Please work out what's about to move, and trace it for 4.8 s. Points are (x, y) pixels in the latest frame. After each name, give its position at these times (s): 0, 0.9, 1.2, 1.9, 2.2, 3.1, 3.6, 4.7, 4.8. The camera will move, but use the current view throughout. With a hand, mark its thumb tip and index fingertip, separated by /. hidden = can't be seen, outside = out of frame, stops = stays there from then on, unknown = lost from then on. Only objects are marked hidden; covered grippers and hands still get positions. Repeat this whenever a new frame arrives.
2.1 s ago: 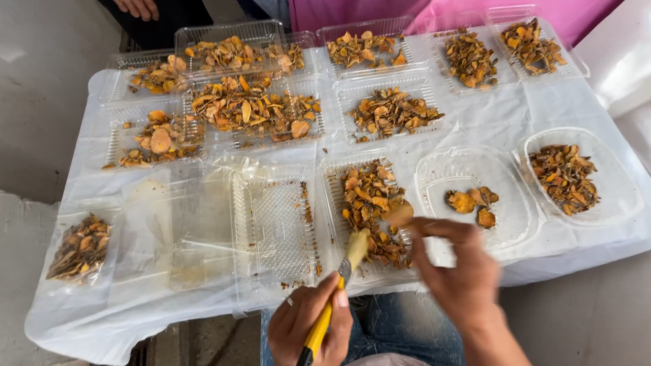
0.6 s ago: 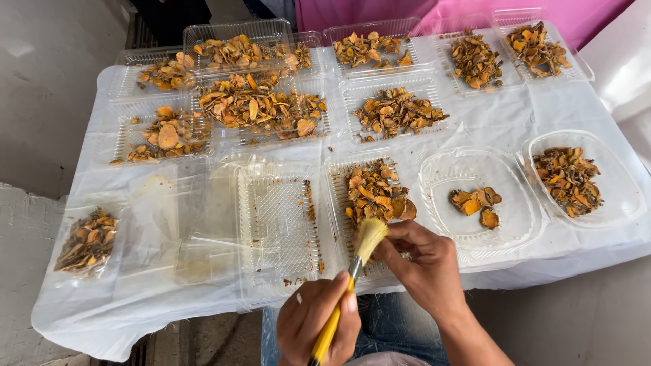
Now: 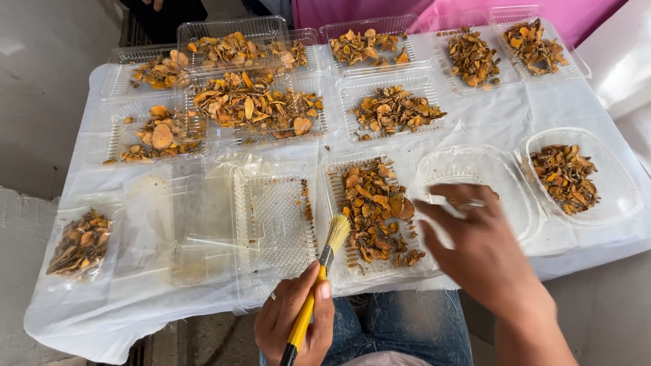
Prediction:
yellow-handled paintbrush: (313, 292) (339, 286) (317, 285) (318, 293) (320, 293) (351, 290) (322, 289) (336, 293) (333, 287)
thin dried turmeric slice: hidden (383, 205) (478, 179) hidden hidden hidden hidden hidden hidden
left hand: (324, 284)/(314, 266) (349, 290)/(339, 269) (332, 279)/(319, 262) (327, 293)/(317, 272) (326, 292)/(317, 274) (364, 285)/(354, 269) (335, 280)/(322, 264) (345, 284)/(339, 266) (342, 295)/(333, 273)
right hand: (421, 223)/(413, 204) (395, 223)/(393, 207) (500, 189)/(495, 181) (406, 227)/(394, 211) (411, 219)/(397, 215) (390, 225)/(381, 203) (480, 209)/(473, 192) (388, 219)/(384, 211) (387, 222)/(384, 213)

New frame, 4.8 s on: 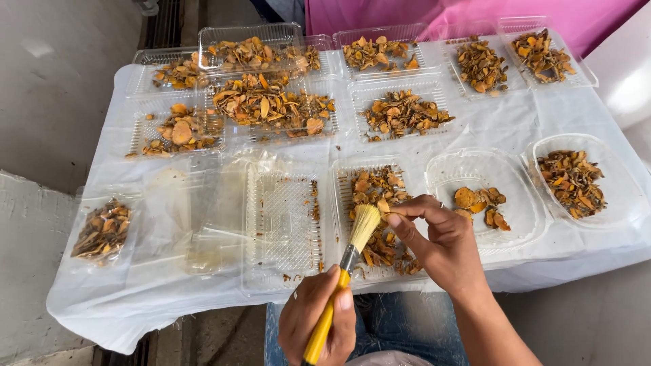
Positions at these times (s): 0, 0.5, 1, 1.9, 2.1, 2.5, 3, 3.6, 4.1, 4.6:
yellow-handled paintbrush: (339, 284) (317, 284) (310, 285) (335, 286) (321, 284) (308, 285) (330, 286) (315, 281) (309, 278) (326, 279)
small dried turmeric slice: hidden hidden hidden (413, 199) (492, 195) hidden hidden hidden hidden hidden
dried turmeric slice: hidden hidden hidden hidden hidden hidden (380, 218) (473, 206) hidden hidden
left hand: (347, 292)/(339, 270) (328, 278)/(318, 257) (321, 281)/(311, 260) (350, 274)/(340, 257) (335, 273)/(323, 254) (317, 280)/(308, 262) (335, 293)/(329, 272) (327, 274)/(315, 252) (318, 275)/(309, 256) (334, 280)/(325, 259)
right hand: (392, 224)/(388, 216) (496, 226)/(485, 216) (365, 214)/(374, 224) (415, 212)/(413, 201) (486, 199)/(490, 190) (369, 225)/(370, 220) (381, 230)/(378, 216) (473, 224)/(480, 207) (370, 234)/(356, 219) (376, 228)/(379, 220)

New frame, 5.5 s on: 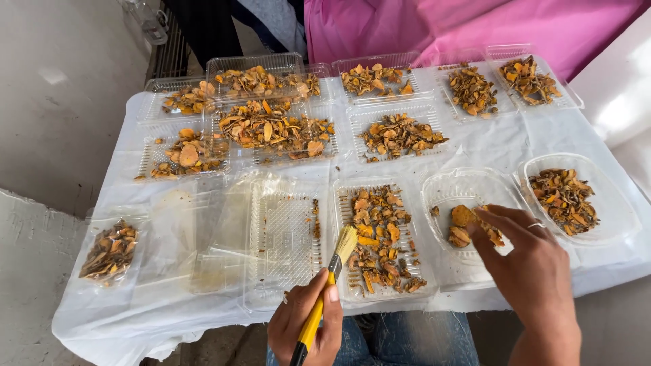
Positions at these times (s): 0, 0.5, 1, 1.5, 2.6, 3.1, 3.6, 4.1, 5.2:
yellow-handled paintbrush: (321, 297) (306, 296) (319, 296) (332, 301) (306, 298) (309, 300) (351, 303) (309, 298) (334, 293)
left hand: (333, 290)/(324, 272) (313, 292)/(306, 274) (329, 293)/(321, 273) (341, 300)/(334, 279) (317, 296)/(307, 271) (318, 299)/(310, 279) (358, 306)/(351, 287) (319, 296)/(308, 277) (342, 287)/(338, 271)
right hand: (475, 230)/(477, 211) (366, 224)/(362, 215) (382, 245)/(377, 234) (377, 250)/(374, 235) (428, 230)/(429, 216) (375, 239)/(369, 227) (382, 254)/(380, 231) (399, 235)/(390, 217) (397, 240)/(393, 231)

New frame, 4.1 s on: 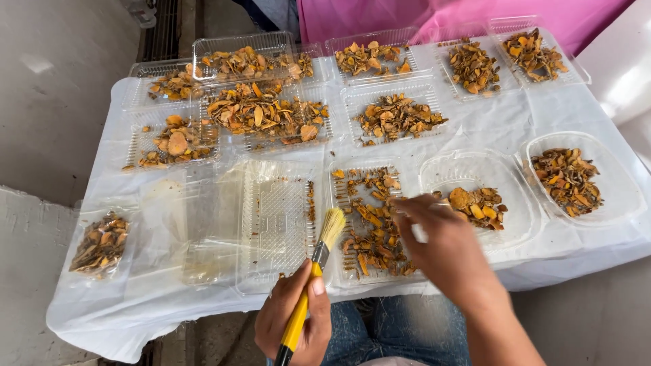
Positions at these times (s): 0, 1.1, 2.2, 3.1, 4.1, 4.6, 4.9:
yellow-handled paintbrush: (308, 285) (333, 279) (312, 285) (316, 282) (329, 293) (344, 284) (328, 286)
long dried turmeric slice: hidden (389, 217) (485, 189) stops
small orange turmeric slice: hidden hidden hidden hidden (389, 225) (397, 229) (405, 223)
left hand: (318, 282)/(306, 263) (342, 273)/(337, 257) (322, 282)/(313, 261) (327, 276)/(315, 255) (339, 286)/(333, 269) (352, 285)/(347, 268) (340, 283)/(332, 266)
right hand: (399, 220)/(391, 201) (398, 224)/(393, 215) (381, 230)/(376, 225) (467, 219)/(458, 204) (395, 239)/(391, 230) (394, 247)/(389, 226) (408, 247)/(407, 228)

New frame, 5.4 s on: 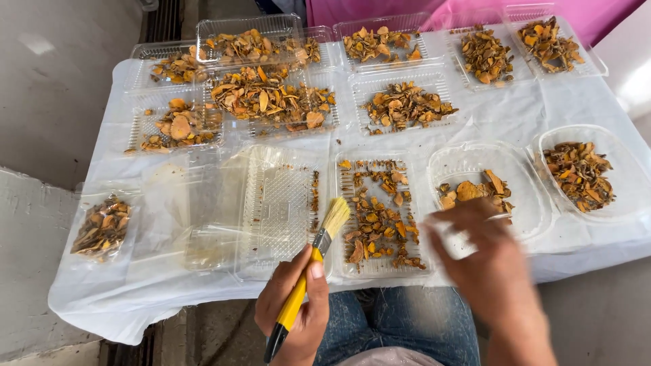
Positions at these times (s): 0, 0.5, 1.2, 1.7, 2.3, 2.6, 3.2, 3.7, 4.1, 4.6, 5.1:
yellow-handled paintbrush: (307, 274) (307, 284) (338, 285) (318, 283) (311, 285) (316, 282) (331, 281) (318, 278) (328, 278) (344, 288) (337, 286)
dried turmeric slice: hidden hidden (393, 236) (494, 208) hidden hidden hidden hidden hidden hidden hidden
small dried turmeric slice: hidden hidden hidden hidden hidden (369, 215) (397, 221) hidden hidden hidden hidden
left hand: (317, 268)/(308, 248) (317, 275)/(308, 256) (349, 281)/(342, 261) (329, 278)/(320, 262) (322, 277)/(312, 258) (326, 276)/(315, 255) (340, 275)/(331, 260) (329, 271)/(319, 253) (339, 273)/(330, 252) (354, 282)/(346, 264) (342, 290)/(341, 269)
right hand: (427, 232)/(429, 223) (374, 245)/(371, 237) (400, 243)/(411, 232) (498, 210)/(507, 203) (381, 208)/(380, 210) (374, 218)/(372, 212) (403, 226)/(402, 214) (403, 196)/(398, 174) (387, 216)/(377, 209) (387, 227)/(389, 209) (405, 224)/(406, 199)

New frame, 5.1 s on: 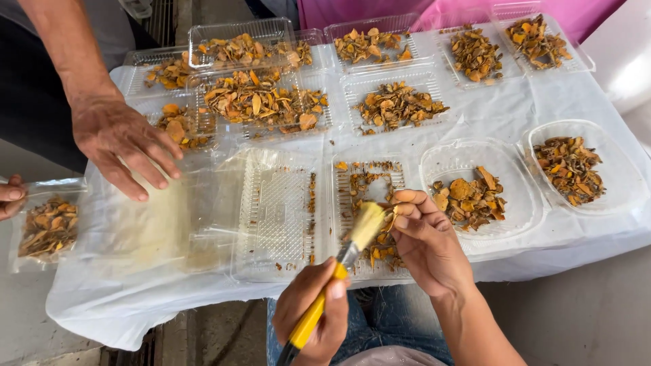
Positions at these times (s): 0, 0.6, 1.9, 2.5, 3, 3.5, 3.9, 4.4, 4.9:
yellow-handled paintbrush: (332, 282) (313, 273) (331, 285) (342, 283) (325, 277) (322, 280) (326, 282) (330, 284) (315, 281)
dried turmeric slice: (392, 212) (462, 187) hidden hidden hidden hidden hidden hidden hidden
small dried turmeric slice: hidden hidden hidden hidden hidden hidden (377, 225) (388, 223) (498, 189)
left hand: (337, 285)/(335, 265) (322, 267)/(315, 247) (336, 289)/(330, 267) (349, 288)/(342, 271) (336, 271)/(324, 255) (332, 275)/(323, 258) (331, 284)/(327, 266) (338, 280)/(333, 261) (322, 283)/(314, 266)
right hand: (398, 220)/(399, 196) (464, 198)/(466, 176) (389, 226)/(384, 208) (395, 228)/(391, 206) (473, 199)/(475, 189) (378, 250)/(385, 248) (380, 233)/(380, 226) (399, 220)/(398, 220) (504, 197)/(504, 184)

